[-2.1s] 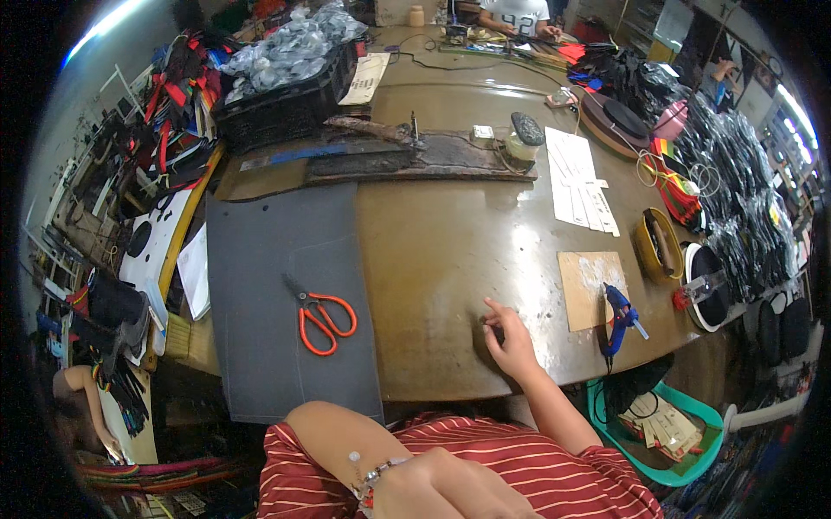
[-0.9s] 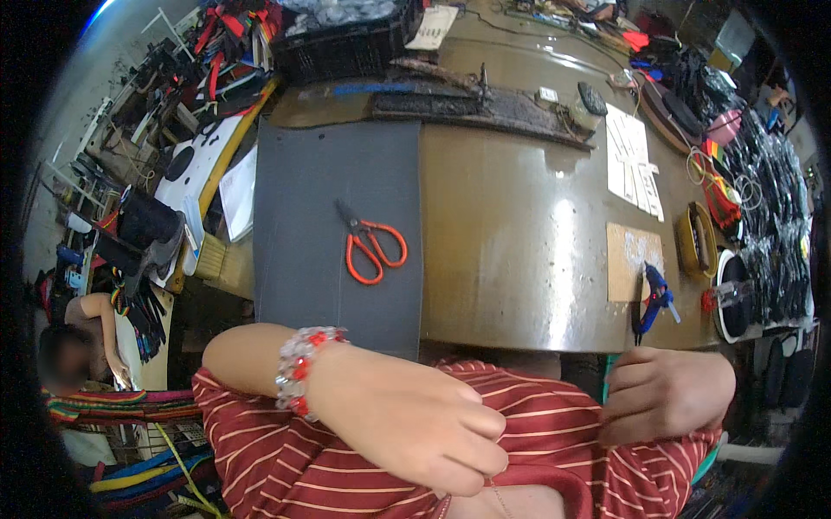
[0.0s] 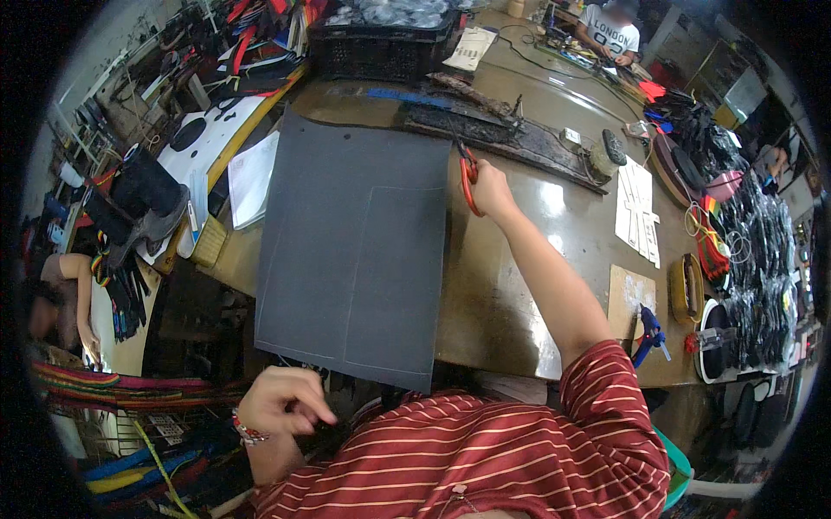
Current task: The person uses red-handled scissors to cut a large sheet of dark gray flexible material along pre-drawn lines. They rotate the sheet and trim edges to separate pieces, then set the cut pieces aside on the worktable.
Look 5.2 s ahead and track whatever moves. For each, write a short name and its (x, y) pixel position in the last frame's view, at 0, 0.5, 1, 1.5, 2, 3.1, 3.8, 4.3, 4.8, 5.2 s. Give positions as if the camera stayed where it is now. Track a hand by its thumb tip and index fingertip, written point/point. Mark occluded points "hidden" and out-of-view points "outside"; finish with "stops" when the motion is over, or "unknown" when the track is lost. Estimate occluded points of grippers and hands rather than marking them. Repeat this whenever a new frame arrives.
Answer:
red-handled scissors: (467, 173) (523, 221) (595, 335) (676, 334) (589, 325) (559, 378) stops
large dark gray sheet: (357, 247) (396, 244) (490, 284) (551, 251) (532, 233) (514, 262) (509, 263) (496, 276) (495, 279) (494, 289)
left hand: (323, 458)/(343, 438) outside (505, 417)/(512, 405) (514, 449)/(533, 381) (504, 276)/(508, 272) (530, 322)/(534, 315) (531, 328)/(535, 320) (524, 346)/(525, 347) (524, 353)/(526, 356) (528, 365)/(527, 370)
right hand: (454, 187)/(467, 181) (499, 209)/(517, 204) (572, 321)/(577, 334) (629, 284)/(651, 286) (560, 308)/(565, 313) (547, 374)/(532, 386) (550, 374)/(534, 390) (545, 373)/(529, 395) (541, 374)/(530, 398) (549, 366)/(532, 394)

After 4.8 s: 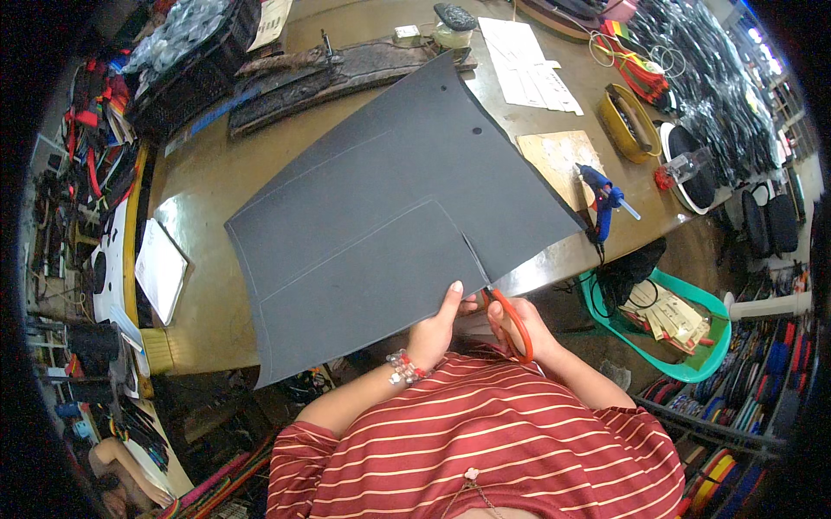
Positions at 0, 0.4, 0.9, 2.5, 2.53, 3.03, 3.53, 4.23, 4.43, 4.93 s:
red-handled scissors: (499, 304) (503, 298) (504, 300) (518, 371) (526, 375) (476, 290) (412, 290) (458, 336) (448, 331) (458, 315)
large dark gray sheet: (392, 223) (395, 234) (403, 248) (375, 250) (375, 254) (367, 237) (347, 256) (448, 249) (442, 249) (425, 231)
left hand: (458, 287)/(466, 287) (467, 299)/(474, 300) (472, 316)/(477, 319) (405, 338)/(412, 330) (398, 338)/(407, 334) (287, 289)/(288, 291) (291, 300)/(298, 293) (380, 271)/(369, 253) (370, 269)/(367, 254) (334, 266)/(300, 237)
right hand: (486, 302)/(494, 328) (490, 290)/(493, 324) (492, 293)/(497, 333) (514, 377)/(512, 362) (532, 384)/(526, 365) (477, 312)/(474, 278) (399, 299)/(387, 302) (465, 326)/(458, 367) (456, 318)/(448, 361) (460, 302)/(454, 340)

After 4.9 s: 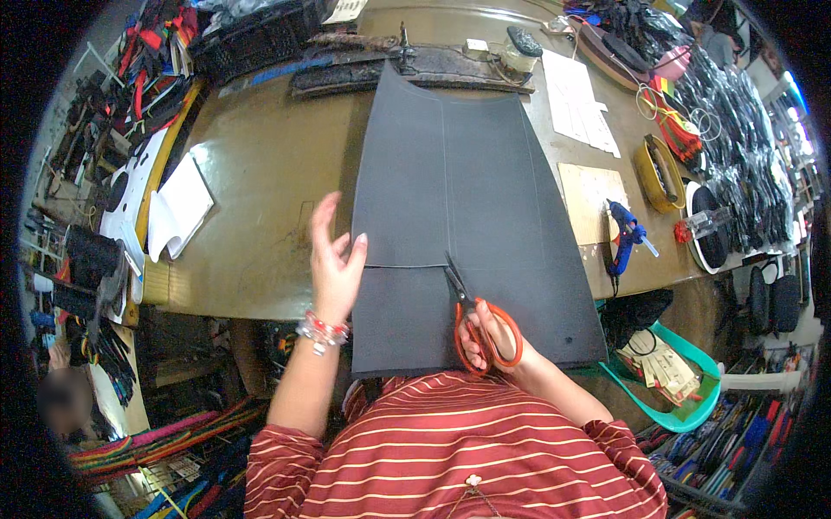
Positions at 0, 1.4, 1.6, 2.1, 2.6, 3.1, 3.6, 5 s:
red-handled scissors: (474, 314) (478, 305) (473, 297) (467, 297) (501, 294) (502, 284) (502, 281) (489, 284)
large dark gray sheet: (461, 227) (431, 215) (428, 220) (423, 219) (426, 219) hidden hidden (408, 222)
left hand: (367, 238)/(342, 202) (379, 275)/(341, 240) (382, 282)/(340, 247) (374, 283)/(331, 249) (370, 279)/(331, 240) unknown
right hand: (480, 301)/(464, 338) (492, 296)/(462, 323) (487, 287)/(446, 312) (481, 289)/(444, 315) (509, 284)/(491, 327) (508, 271)/(506, 314) (507, 274)/(510, 309) (475, 277)/(498, 307)

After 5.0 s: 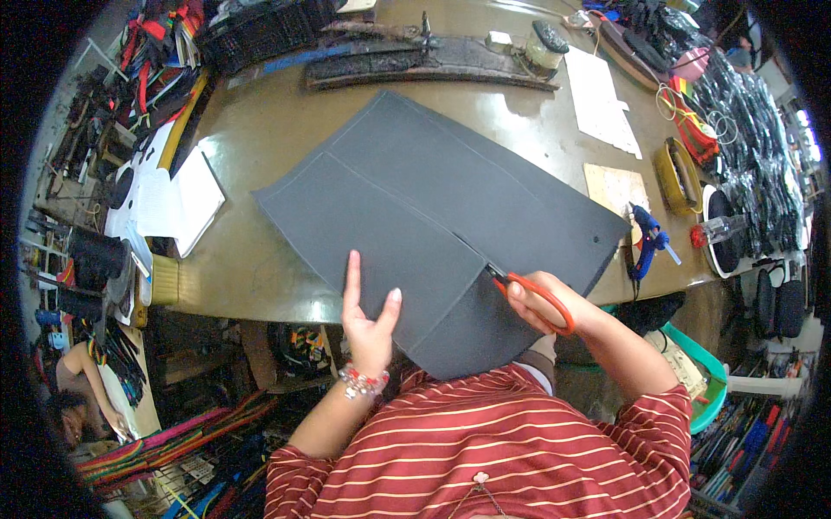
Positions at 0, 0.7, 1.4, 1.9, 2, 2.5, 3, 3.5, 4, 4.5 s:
red-handled scissors: (517, 288) (479, 346) (514, 324) (467, 271) (457, 229) (504, 346) (510, 325) (515, 325) (518, 327) (525, 323)
large dark gray sheet: (435, 223) (478, 192) (476, 169) outside outside (461, 183) (449, 183) (452, 177) (451, 172) (452, 221)
left hand: (396, 289)/(352, 248) (381, 281)/(375, 229) (385, 241)/(357, 180) (197, 203)/(106, 148) (177, 194)/(88, 158) (409, 278)/(386, 225) (402, 269)/(372, 217) (407, 270)/(375, 218) (405, 274)/(375, 221) (418, 288)/(387, 230)
right hand: (504, 282)/(524, 311) (464, 353)/(471, 368) (511, 327)/(492, 345) (447, 315)/(458, 283) (436, 284)/(448, 230) (489, 343)/(486, 346) (502, 329)/(494, 341) (500, 328)/(496, 337) (511, 332)/(501, 343) (516, 321)/(508, 335)

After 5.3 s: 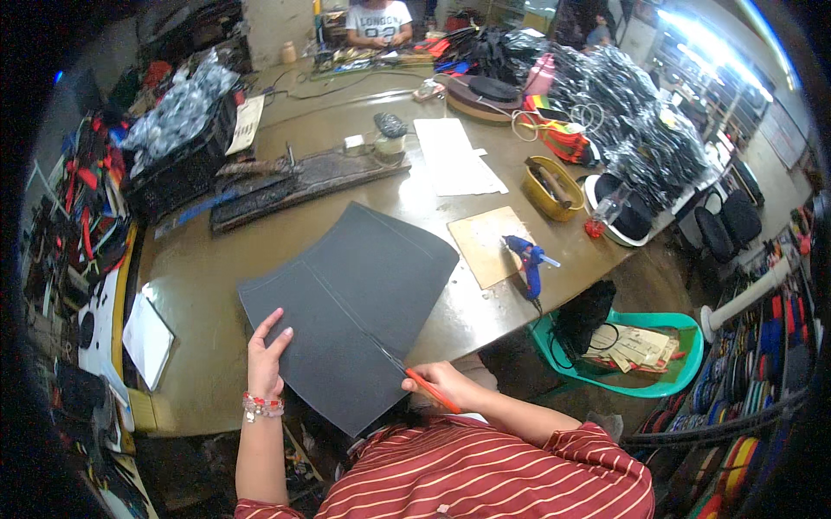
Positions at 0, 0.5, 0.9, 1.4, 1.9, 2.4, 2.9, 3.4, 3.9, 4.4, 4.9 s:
red-handled scissors: (415, 379) (418, 385) (414, 379) (425, 359) (426, 360) (424, 361) (423, 352) (420, 341) (419, 340) (415, 329) (410, 338)
large dark gray sheet: (353, 305) (344, 276) (339, 315) (313, 256) (309, 256) (311, 258) (313, 259) (323, 259) (311, 258) (318, 263) (297, 259)
left hand: (283, 325)/(274, 301) (291, 331)/(276, 300) (296, 333)/(285, 307) (280, 322)/(262, 285) (277, 328)/(254, 290) unknown
right hand: (398, 383)/(411, 386) (405, 384)/(424, 403) (400, 379)/(416, 397) (415, 370)/(412, 374) (422, 372)/(413, 375) (412, 366)/(422, 382) (413, 362)/(408, 367) (414, 354)/(404, 358) (406, 350)/(403, 354) (410, 346)/(396, 346) (400, 358)/(412, 357)

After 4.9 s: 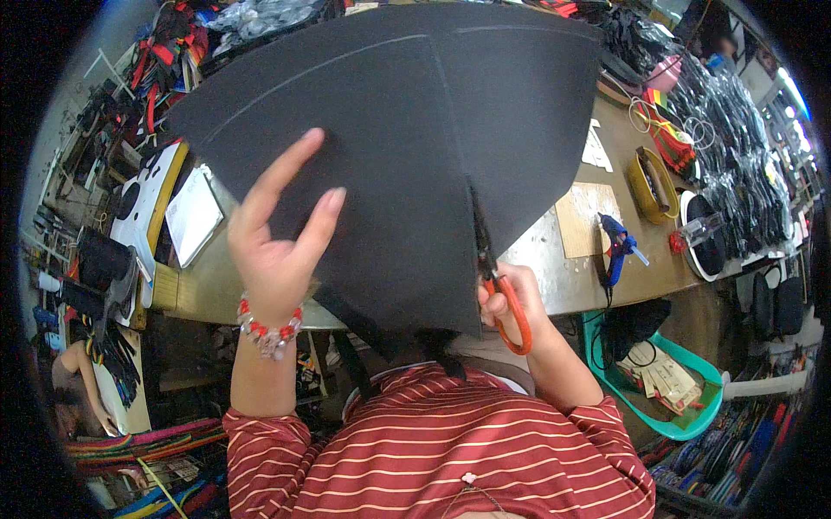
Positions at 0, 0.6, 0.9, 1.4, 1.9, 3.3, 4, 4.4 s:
red-handled scissors: (499, 283) (502, 271) (499, 270) (497, 268) (498, 263) (505, 243) (480, 189) (471, 189)
large dark gray sheet: (415, 156) (421, 191) (419, 180) (412, 175) (415, 182) (433, 199) (425, 216) (413, 218)
left hand: (332, 206)/(303, 145) (356, 187)/(347, 136) (350, 205)/(340, 153) (346, 207)/(334, 153) (355, 214)/(346, 163) (376, 231)/(374, 185) (369, 241)/(377, 196) (458, 337)/(469, 309)
right hand: (487, 301)/(488, 303) (500, 274)/(463, 269) (500, 279)/(451, 263) (502, 285)/(459, 276) (497, 275)/(476, 278) (500, 245)/(485, 257) (453, 193)/(460, 209) (444, 187)/(451, 191)

